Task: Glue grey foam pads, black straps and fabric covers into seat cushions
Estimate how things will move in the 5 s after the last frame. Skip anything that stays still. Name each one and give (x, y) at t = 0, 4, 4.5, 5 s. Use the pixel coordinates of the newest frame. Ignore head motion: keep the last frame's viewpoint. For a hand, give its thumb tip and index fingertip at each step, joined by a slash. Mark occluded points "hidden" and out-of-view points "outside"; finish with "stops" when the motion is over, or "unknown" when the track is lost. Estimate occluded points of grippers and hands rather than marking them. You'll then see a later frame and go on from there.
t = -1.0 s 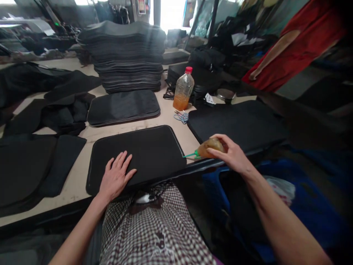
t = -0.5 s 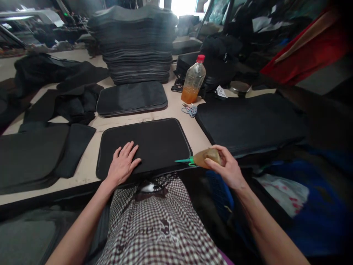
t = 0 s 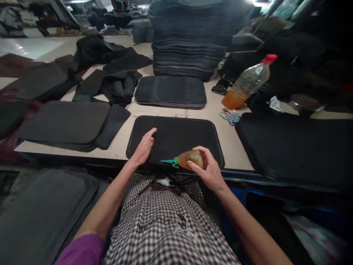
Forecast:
small glue squeeze bottle with green nozzle: (189, 160) (222, 114) stops
grey foam pad: hidden (132, 194) (143, 162) (179, 136)
right hand: (189, 162)/(193, 150) (144, 177)/(143, 166) (190, 149)/(188, 135) (215, 137)/(216, 128)

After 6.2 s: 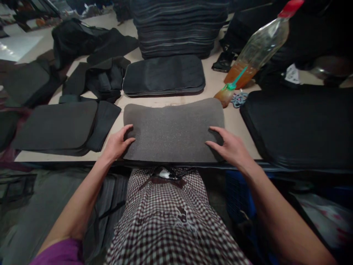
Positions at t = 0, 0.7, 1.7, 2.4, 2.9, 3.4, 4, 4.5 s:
left hand: (134, 138)/(133, 125) (134, 136)/(132, 123) (133, 136)/(131, 124) (133, 137)/(131, 124) (132, 137)/(130, 126) (137, 133)/(136, 119) (153, 141)/(156, 127) (155, 142)/(156, 127)
right hand: (207, 141)/(208, 127) (206, 138)/(209, 126) (207, 139)/(210, 126) (205, 139)/(209, 127) (210, 139)/(211, 127) (215, 140)/(219, 121) (170, 139)/(174, 124) (216, 157)/(221, 141)

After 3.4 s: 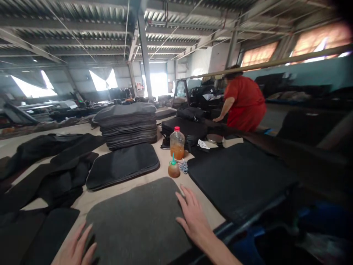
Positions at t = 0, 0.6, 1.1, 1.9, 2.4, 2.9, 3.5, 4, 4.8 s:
small glue squeeze bottle with green nozzle: (174, 170) (174, 170) (174, 170) (174, 169) (160, 184) (112, 226) (87, 251) (117, 213) (110, 213)
left hand: (96, 244)/(96, 222) (120, 248)/(122, 222) (121, 249)/(122, 222) (122, 248)/(122, 222) (122, 251)/(121, 223) (130, 258)/(127, 228) (133, 254)/(126, 227) outside/(109, 243) outside/(109, 240)
right hand: (182, 215)/(176, 195) (138, 237)/(139, 212) (190, 243)/(186, 216) (171, 176)/(178, 164) (158, 190)/(158, 174) (108, 223)/(113, 210) (85, 261)/(88, 231) (115, 211)/(119, 204) (111, 210)/(112, 200)

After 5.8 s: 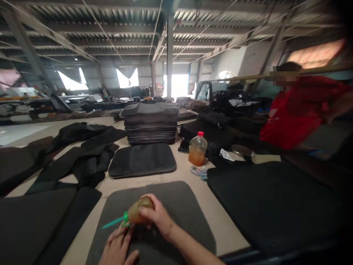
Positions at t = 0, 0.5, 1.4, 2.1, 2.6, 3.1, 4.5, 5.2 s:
small glue squeeze bottle with green nozzle: (140, 211) (116, 229) (118, 203) (128, 187) (135, 187) (152, 184) (198, 182) (151, 232)
left hand: (133, 245)/(136, 224) (142, 250)/(136, 220) (139, 250)/(135, 219) (141, 249)/(136, 219) (139, 225)/(134, 204) (140, 225)/(134, 204) (140, 225)/(135, 204) (106, 233)/(104, 231)
right hand: (141, 210)/(141, 201) (114, 235)/(117, 214) (115, 210)/(118, 193) (123, 191)/(130, 179) (129, 192)/(136, 180) (147, 186)/(153, 177) (194, 183)/(199, 176) (147, 238)/(152, 217)

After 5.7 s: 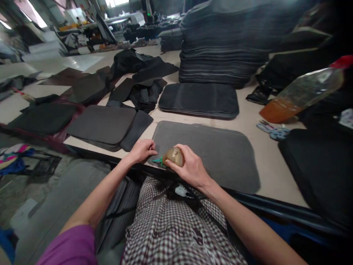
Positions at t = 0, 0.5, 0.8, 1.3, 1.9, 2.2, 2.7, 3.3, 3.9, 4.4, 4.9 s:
small glue squeeze bottle with green nozzle: (173, 158) (240, 174) (321, 200) (319, 172) (342, 186) (328, 154) (267, 113) (250, 117) stops
black strap: hidden hidden hidden hidden hidden hidden hidden (136, 126) (238, 179) (234, 196) (227, 162)
left hand: (157, 153)/(152, 151) (157, 153)/(152, 150) (157, 153)/(151, 150) (168, 152)/(164, 147) (167, 151)/(164, 148) (163, 149)/(163, 148) (134, 139)/(142, 133) (131, 123)/(128, 119) (241, 216)/(248, 213) (232, 165)/(220, 166) (220, 130)/(218, 131)
right hand: (168, 161)/(173, 150) (234, 177)/(238, 162) (315, 201)/(318, 184) (323, 174)/(339, 167) (338, 183)/outside (325, 155)/(326, 144) (255, 112)/(265, 109) (263, 119)/(269, 112) (235, 165)/(219, 165) (228, 180)/(213, 181) (242, 178)/(238, 173)

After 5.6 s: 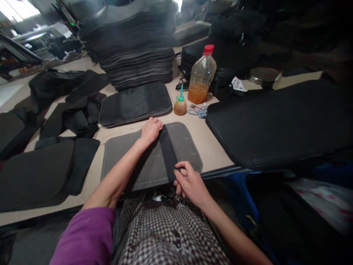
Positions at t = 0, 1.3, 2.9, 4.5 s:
black strap: (168, 153) (169, 155) (171, 154) (150, 157)
left hand: (161, 128)/(161, 128) (165, 138)/(163, 133) (159, 125)/(159, 124) (48, 165)/(52, 158)
right hand: (174, 171)/(176, 169) (176, 178)/(176, 178) (175, 184)/(177, 179) (146, 189)/(144, 180)

